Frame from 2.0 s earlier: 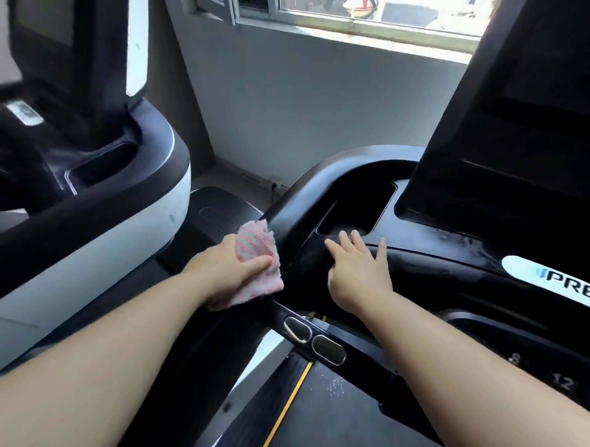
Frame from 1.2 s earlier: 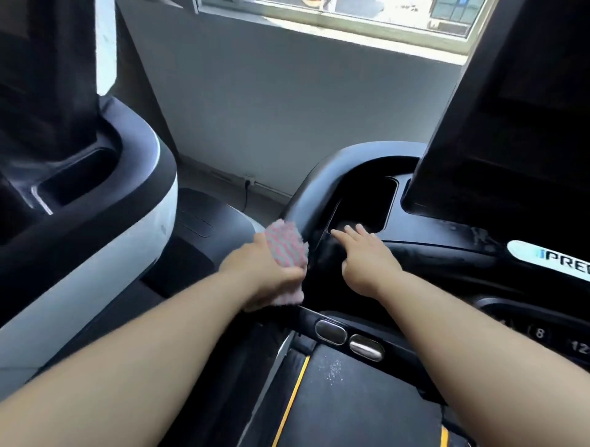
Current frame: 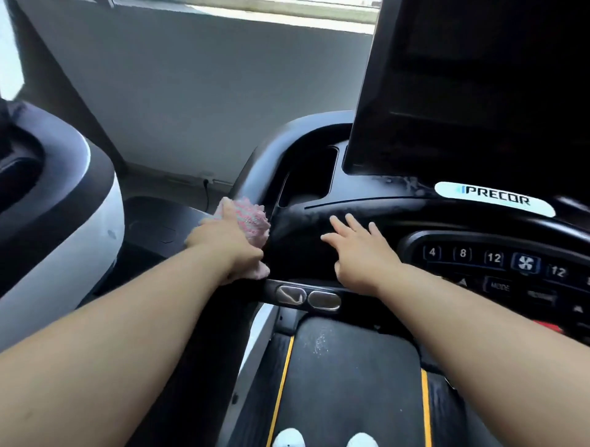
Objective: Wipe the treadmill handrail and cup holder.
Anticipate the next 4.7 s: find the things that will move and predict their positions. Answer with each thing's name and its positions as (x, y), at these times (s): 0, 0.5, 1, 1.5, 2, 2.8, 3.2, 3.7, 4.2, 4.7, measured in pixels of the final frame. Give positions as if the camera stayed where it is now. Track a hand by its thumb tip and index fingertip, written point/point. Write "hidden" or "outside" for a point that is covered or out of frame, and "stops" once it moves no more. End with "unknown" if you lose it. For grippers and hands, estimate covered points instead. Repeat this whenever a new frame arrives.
pink and white patterned rag: (247, 232) (217, 247) (295, 222) outside outside outside outside outside outside outside
left hand: (261, 261)/(221, 197) (211, 221)/(189, 246) (306, 199)/(302, 209) outside outside outside outside outside outside outside
right hand: (341, 258)/(320, 229) (302, 249)/(289, 221) (324, 207)/(311, 221) outside outside outside outside outside outside outside

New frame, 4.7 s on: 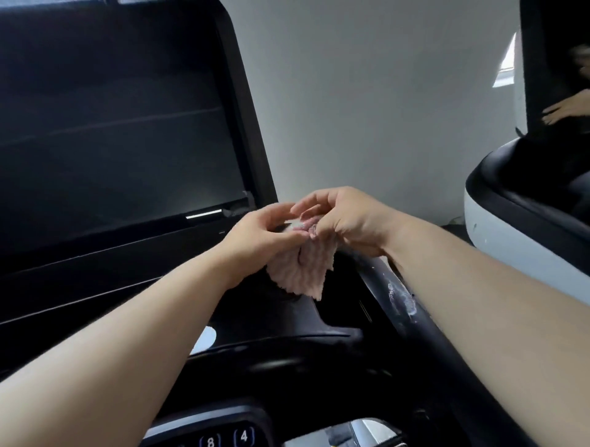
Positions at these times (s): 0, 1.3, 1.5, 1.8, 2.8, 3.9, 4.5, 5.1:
pink and white patterned rag: (302, 260) (316, 238) (312, 245) (296, 241) (300, 237) (381, 302) (358, 268) (393, 314)
left hand: (313, 239)/(313, 216) (274, 250)/(279, 217) (281, 253)/(287, 215) (281, 243)/(281, 206) (279, 241)/(278, 208) (319, 285)/(329, 261) (327, 291)/(322, 291) (337, 309)/(341, 317)
right hand: (317, 239)/(294, 220) (307, 252)/(310, 233) (306, 249)/(300, 232) (287, 246)/(278, 220) (288, 251)/(291, 232) (366, 314)/(407, 281) (347, 278)/(368, 256) (368, 312)/(409, 301)

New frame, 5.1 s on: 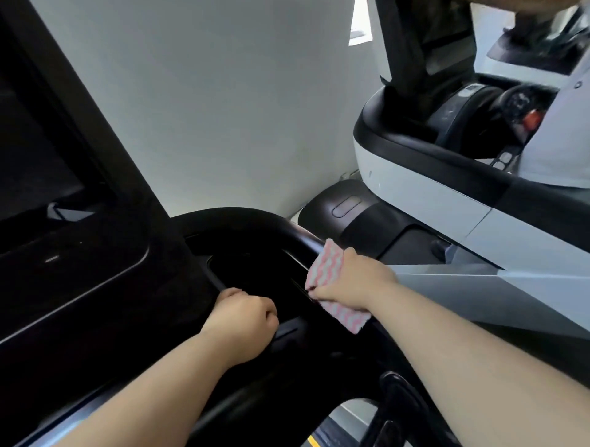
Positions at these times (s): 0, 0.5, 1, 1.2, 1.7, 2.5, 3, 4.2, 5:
pink and white patterned rag: (334, 284) (332, 283) (340, 290) (359, 303) (415, 350) (394, 336) (343, 295) (421, 319) (362, 318)
left hand: (273, 303)/(280, 309) (283, 311)/(288, 307) (294, 318)/(297, 315) (293, 326)/(294, 315) (292, 326)/(300, 331) (301, 348)/(288, 313) (302, 370)/(284, 314) (450, 320)/(443, 285) (378, 338)/(357, 296)
right hand: (309, 293)/(344, 263) (318, 296)/(346, 257) (318, 303)/(353, 266) (338, 320)/(372, 285) (385, 375)/(407, 320) (389, 357)/(413, 298) (362, 321)/(364, 263) (465, 325)/(443, 309) (386, 278)/(374, 277)

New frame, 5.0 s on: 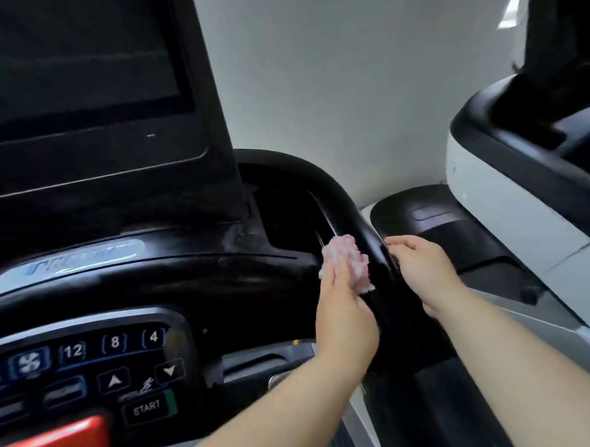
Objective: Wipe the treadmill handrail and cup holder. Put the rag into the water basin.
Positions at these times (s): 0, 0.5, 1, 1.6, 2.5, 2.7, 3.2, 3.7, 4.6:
pink and white patterned rag: (346, 263) (218, 233) (279, 233) (273, 220) (173, 240) (125, 324) hidden outside outside
left hand: (352, 283)/(351, 244) (246, 238)/(249, 219) (279, 204)/(297, 208) (223, 254)/(245, 239) (144, 271)/(157, 253) (35, 323)/(79, 313) unknown
right hand: (392, 245)/(380, 241) (324, 229)/(313, 219) (281, 201)/(269, 208) (265, 217)/(264, 227) (210, 221)/(162, 215) (127, 279)/(117, 284) unknown

